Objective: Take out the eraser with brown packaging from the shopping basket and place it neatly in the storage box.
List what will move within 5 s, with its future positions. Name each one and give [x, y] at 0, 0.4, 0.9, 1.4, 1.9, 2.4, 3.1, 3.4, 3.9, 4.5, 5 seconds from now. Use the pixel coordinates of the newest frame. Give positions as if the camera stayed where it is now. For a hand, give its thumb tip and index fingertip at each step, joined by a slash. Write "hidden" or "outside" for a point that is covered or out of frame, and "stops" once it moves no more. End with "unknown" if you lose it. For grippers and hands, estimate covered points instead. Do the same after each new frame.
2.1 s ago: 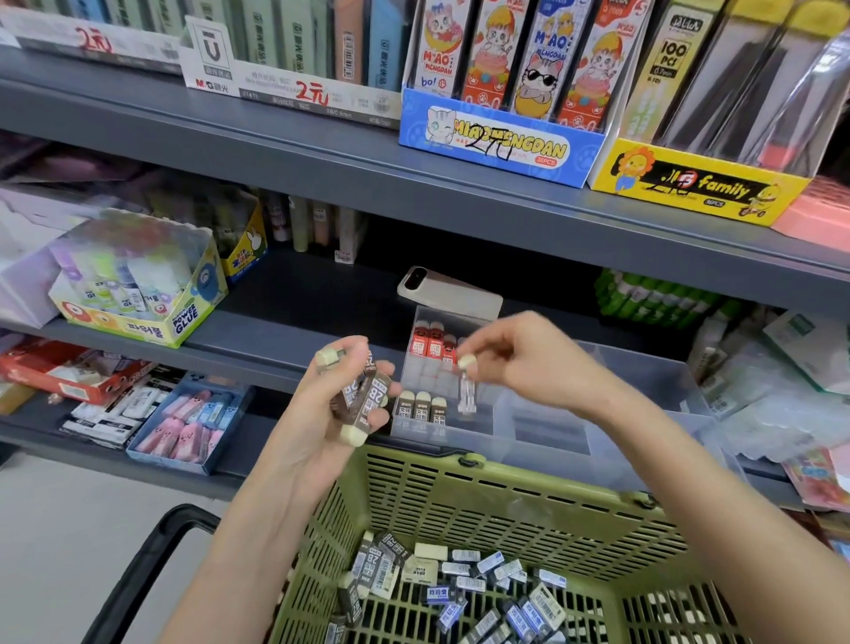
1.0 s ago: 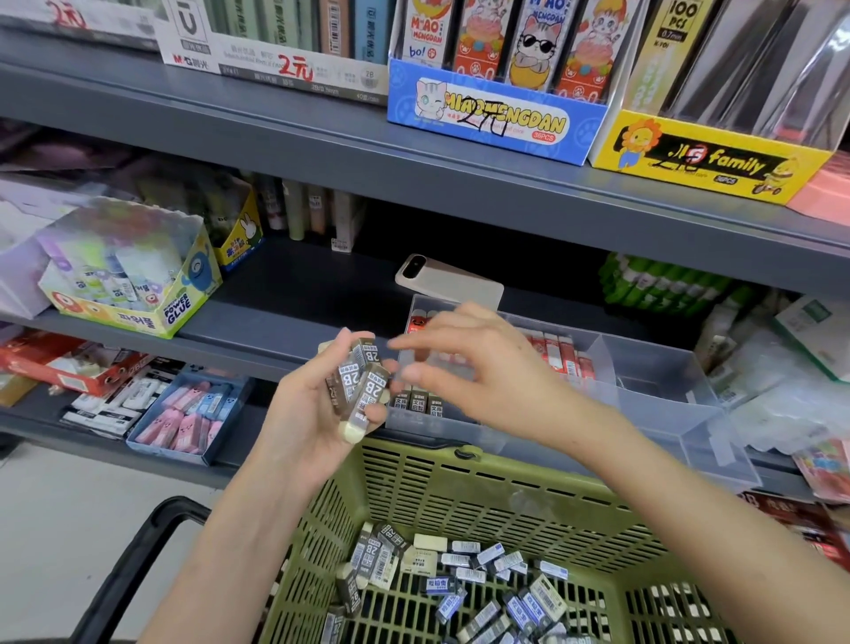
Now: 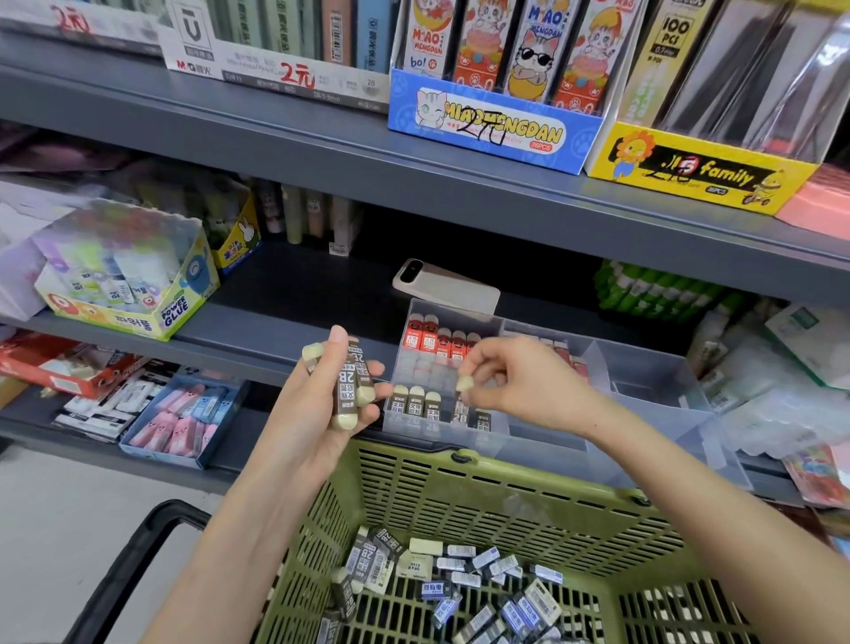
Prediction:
brown 2B eraser: [462, 401] [469, 416] stops
brown 2B eraser: hidden hidden [384, 380] [416, 376] [441, 349] [454, 393] [451, 412] stops
brown 2B eraser: hidden hidden hidden hidden hidden hidden [367, 389] [374, 386] [423, 383] [414, 401] hidden
bunch of brown 2B erasers: [347, 385] [346, 383] [360, 396] [361, 395] [355, 391] [340, 379] [324, 374] [319, 369] [319, 380] [315, 362] [330, 372]
left hand: [341, 327]/[360, 342] [341, 329]/[361, 345] [379, 355]/[408, 351] [382, 355]/[398, 364] [374, 355]/[386, 364] [348, 340]/[365, 350] [356, 347]/[358, 360] [370, 351]/[364, 362] [330, 343]/[335, 353] [342, 345]/[348, 332] [398, 377]/[382, 362]
right hand: [459, 396]/[457, 385] [470, 387]/[469, 393] [390, 362]/[377, 347] [396, 400]/[384, 355] [437, 356]/[433, 344] [445, 386]/[448, 379] [438, 385]/[458, 380] [370, 393]/[386, 381] [420, 367]/[420, 366] [416, 385]/[410, 396] [390, 364]/[399, 362]

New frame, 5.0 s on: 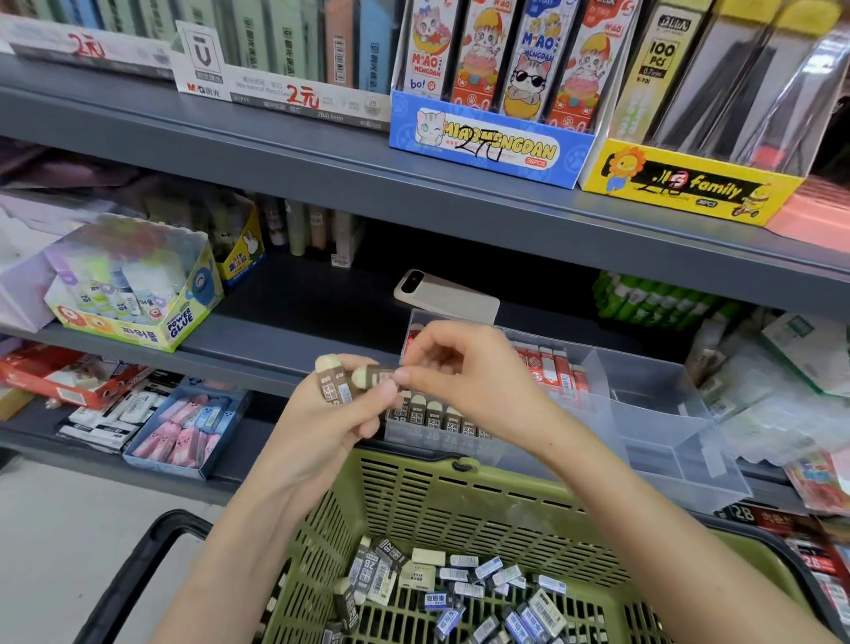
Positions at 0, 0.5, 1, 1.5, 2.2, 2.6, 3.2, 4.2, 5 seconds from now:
brown 2B eraser: [377, 378] [431, 396] [433, 411] hidden hidden hidden hidden hidden hidden
bunch of brown 2B erasers: [333, 381] [335, 390] [350, 375] [406, 371] [438, 409] hidden hidden hidden hidden
bunch of brown 2B erasers: hidden hidden hidden hidden hidden hidden [360, 584] [416, 629] [306, 564]
left hand: [400, 386]/[384, 371] [347, 358]/[361, 364] [348, 355]/[365, 345] [393, 373]/[405, 356] [403, 397]/[401, 357] [386, 446]/[383, 389] [364, 505]/[358, 441] [420, 537]/[444, 548] [375, 549]/[350, 545]
right hand: [392, 373]/[400, 371] [425, 403]/[429, 367] [419, 416]/[419, 395] [415, 357]/[411, 362] [434, 392]/[432, 399] [444, 578]/[439, 574] [325, 621]/[370, 526] [388, 630]/[403, 562] outside/[375, 639]

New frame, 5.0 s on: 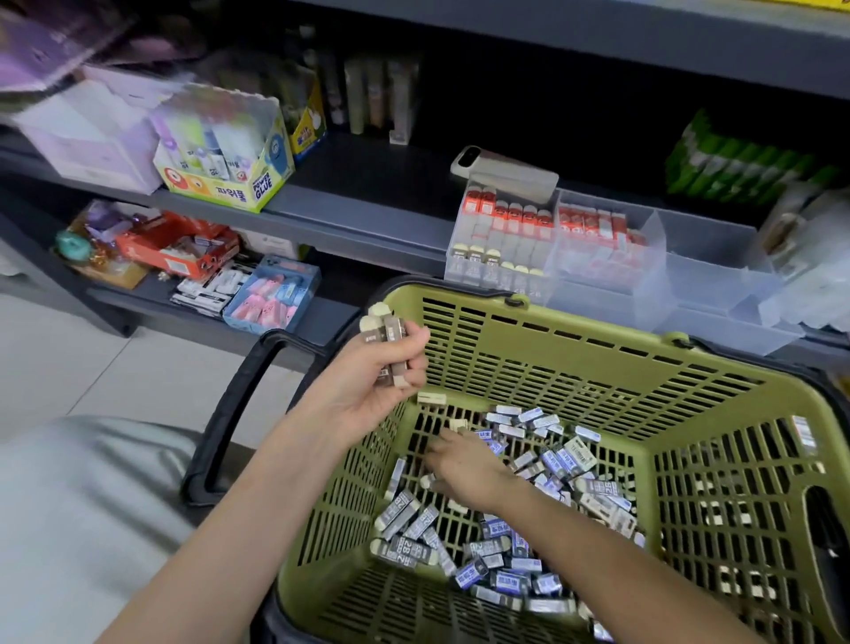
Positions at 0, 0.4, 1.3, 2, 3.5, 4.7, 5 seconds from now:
bunch of brown 2B erasers: [385, 345] [410, 359] [398, 343] [394, 346] [445, 227] [442, 239] [424, 235]
brown 2B eraser: [430, 478] [455, 349] hidden hidden hidden hidden hidden
handful of brown 2B erasers: [404, 517] [404, 517] [409, 501] [438, 446] hidden hidden hidden
brown 2B eraser: hidden hidden hidden hidden hidden [485, 208] [515, 247]
left hand: [439, 339]/[419, 336] [449, 346]/[460, 342] [429, 328]/[435, 316] [434, 337]/[434, 328] [482, 202]/[476, 193] [467, 189]/[468, 204] [436, 184]/[434, 200]
right hand: [429, 479]/[431, 459] [449, 346]/[443, 340] [410, 517]/[400, 463] [418, 469]/[437, 421] [545, 213]/[549, 200] [478, 206]/[481, 184] [510, 246]/[513, 227]

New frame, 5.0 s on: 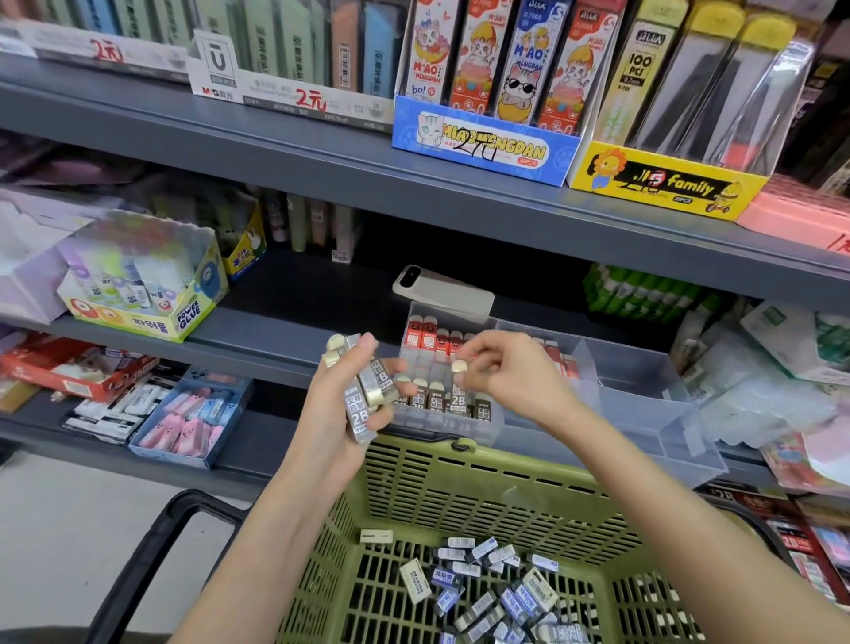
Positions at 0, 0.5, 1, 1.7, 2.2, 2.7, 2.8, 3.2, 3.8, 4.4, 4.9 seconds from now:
bunch of brown 2B erasers: [364, 388] [373, 392] [373, 396] [353, 390] [368, 391] [355, 394] [356, 395] [332, 377] [335, 365] [345, 370] [343, 365]
brown 2B eraser: hidden hidden [453, 351] [453, 398] hidden hidden hidden hidden hidden hidden hidden
brown 2B eraser: hidden hidden hidden hidden [383, 378] [404, 393] [410, 402] [415, 384] [419, 394] hidden hidden
brown 2B eraser: hidden hidden hidden hidden hidden hidden hidden hidden [372, 356] [429, 391] hidden
left hand: [375, 341]/[374, 347] [386, 346]/[408, 354] [399, 361]/[419, 364] [375, 346]/[380, 364] [356, 329]/[410, 360] [341, 325]/[378, 361] [333, 326]/[374, 359] [344, 344]/[334, 350] [366, 348]/[371, 343] [356, 339]/[373, 341] [364, 336]/[374, 357]
right hand: [453, 384]/[455, 368] [455, 361]/[447, 355] [445, 339]/[458, 317] [444, 382]/[448, 383] [402, 356]/[391, 333] [401, 417]/[379, 381] [400, 413]/[380, 377] [420, 366]/[415, 360] [408, 345]/[403, 346] [430, 365]/[429, 372] [414, 328]/[403, 331]

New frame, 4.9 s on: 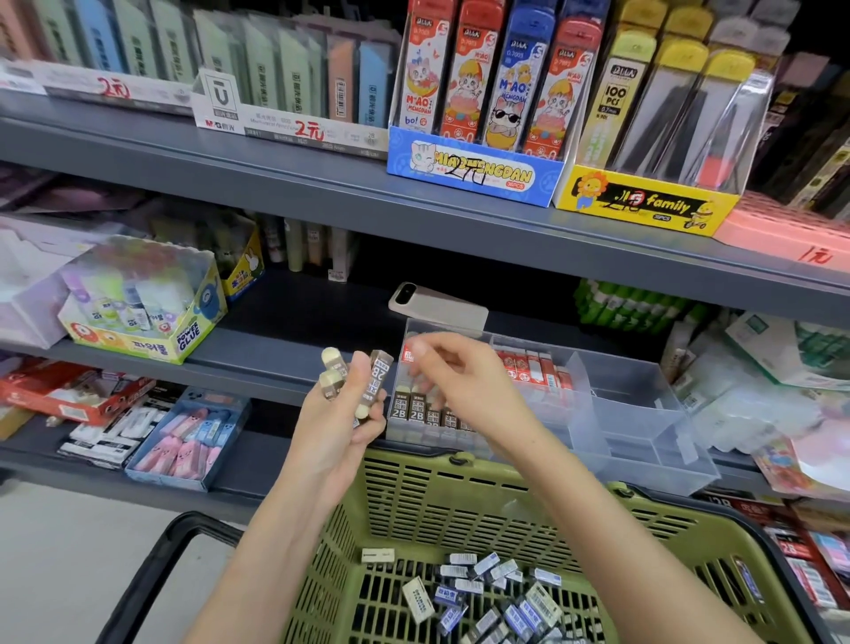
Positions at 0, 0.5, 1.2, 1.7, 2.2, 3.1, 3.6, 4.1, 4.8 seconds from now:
bunch of brown 2B erasers: [343, 382] [353, 397] [352, 396] [358, 388] [367, 397] [403, 381] [470, 367] [450, 409] hidden
brown 2B eraser: [375, 381] [395, 408] [437, 405] hidden hidden hidden hidden hidden hidden
brown 2B eraser: hidden hidden hidden [402, 390] [488, 374] [483, 416] stops
left hand: [363, 353]/[372, 373] [345, 347]/[376, 385] [339, 346]/[387, 359] [388, 367]/[402, 383] [358, 359]/[383, 380] [401, 377]/[408, 363] [409, 382]/[416, 381] [419, 409]/[414, 382] [395, 531]/[396, 482]
right hand: [411, 344]/[400, 347] [387, 409]/[378, 383] [437, 404]/[444, 395] [394, 380]/[389, 367] [486, 381]/[485, 353] [466, 394]/[476, 372] [471, 341]/[462, 335] [443, 390]/[445, 389] outside/[493, 616]

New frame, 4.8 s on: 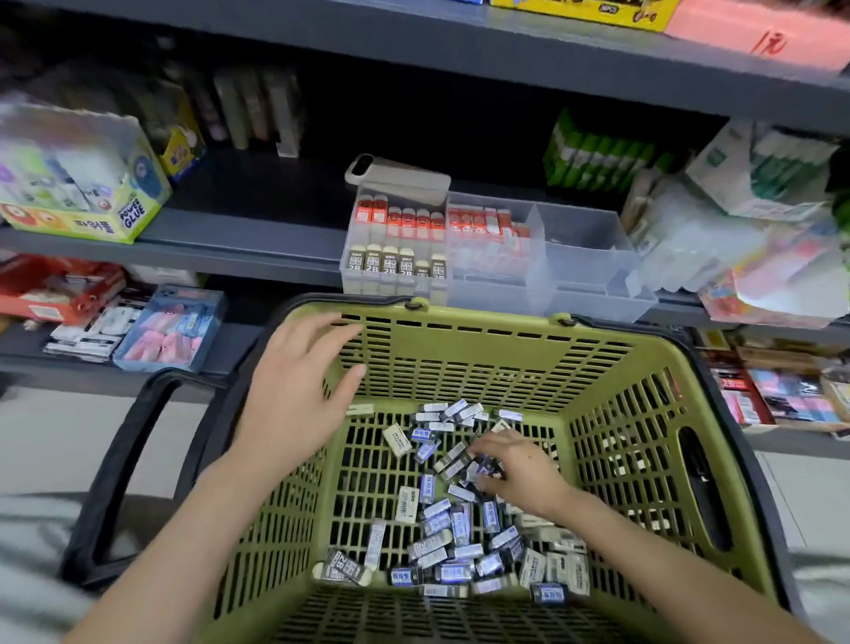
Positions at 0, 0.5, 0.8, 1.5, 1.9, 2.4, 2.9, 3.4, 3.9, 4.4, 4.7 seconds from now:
bunch of brown 2B erasers: [454, 462] [454, 453] [450, 435] [430, 433] [423, 431] [289, 396] [264, 390] [311, 397] [387, 347] [379, 272] [360, 239]
handful of brown 2B erasers: [344, 568] [344, 568] [344, 568] [344, 568] [344, 568] [336, 569] [332, 571] [381, 438] [432, 328] hidden hidden
brown 2B eraser: hidden hidden hidden hidden hidden hidden hidden hidden hidden [428, 260] [460, 223]
left hand: [357, 367]/[355, 328] [388, 406]/[394, 381] [481, 402]/[479, 406] [472, 419]/[460, 419] [450, 417]/[443, 416] [325, 391]/[342, 363] [303, 377]/[319, 352] [346, 362]/[342, 370] [422, 307]/[435, 305] [398, 243]/[414, 245] [375, 217]/[383, 212]
right hand: [472, 476]/[461, 445] [443, 456]/[449, 441] [443, 426]/[436, 425] [497, 436]/[493, 430] [475, 466]/[468, 460] [330, 577]/[356, 513] [320, 584]/[322, 556] [358, 411]/[349, 424] [408, 309]/[416, 288] [412, 251]/[416, 247] [446, 206]/[449, 196]

